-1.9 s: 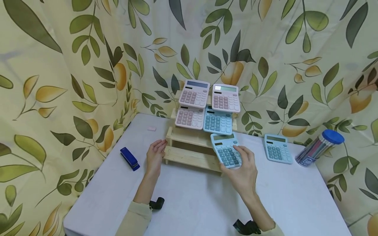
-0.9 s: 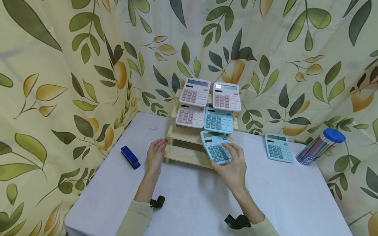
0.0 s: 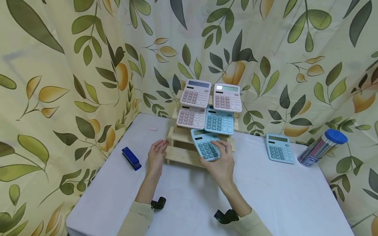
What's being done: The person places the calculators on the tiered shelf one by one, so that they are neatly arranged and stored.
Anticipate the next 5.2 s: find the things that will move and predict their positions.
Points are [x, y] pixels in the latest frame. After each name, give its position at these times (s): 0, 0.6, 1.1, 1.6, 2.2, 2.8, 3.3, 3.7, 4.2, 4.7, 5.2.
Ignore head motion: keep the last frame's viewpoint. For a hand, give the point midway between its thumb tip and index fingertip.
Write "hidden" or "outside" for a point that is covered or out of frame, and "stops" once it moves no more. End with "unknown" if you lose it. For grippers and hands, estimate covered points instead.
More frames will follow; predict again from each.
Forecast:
light blue calculator: [206, 145] [198, 142] [192, 140] [189, 138] stops
right hand: [212, 150] [203, 146] [197, 143] [192, 141] [191, 143] [187, 141] [205, 143] [226, 140] [252, 138] [271, 139] [280, 142]

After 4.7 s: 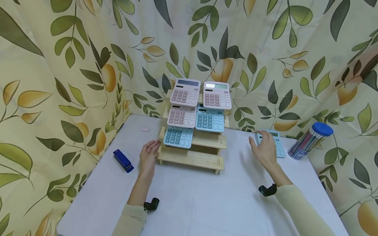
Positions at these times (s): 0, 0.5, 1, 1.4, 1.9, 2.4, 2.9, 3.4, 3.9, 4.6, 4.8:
light blue calculator: [272, 144] [269, 141] [269, 142] [269, 142] [268, 142] [267, 142] [266, 142] [263, 142] [261, 142] [258, 143] [257, 144]
right hand: [261, 135] [270, 138] [274, 142] [273, 143] [272, 143] [271, 143] [270, 143] [268, 144] [267, 144] [264, 146] [262, 146]

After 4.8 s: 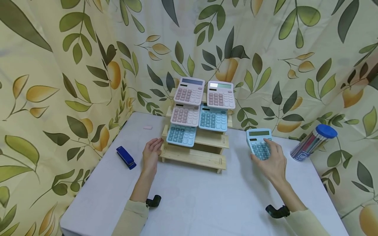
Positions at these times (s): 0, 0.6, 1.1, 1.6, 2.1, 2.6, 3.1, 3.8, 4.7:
light blue calculator: [260, 144] [254, 146] [244, 148] [236, 149] [228, 149] [220, 148] [215, 145] [213, 143] [209, 142]
right hand: [265, 147] [259, 149] [249, 151] [241, 153] [233, 153] [224, 153] [220, 150] [217, 146] [210, 145]

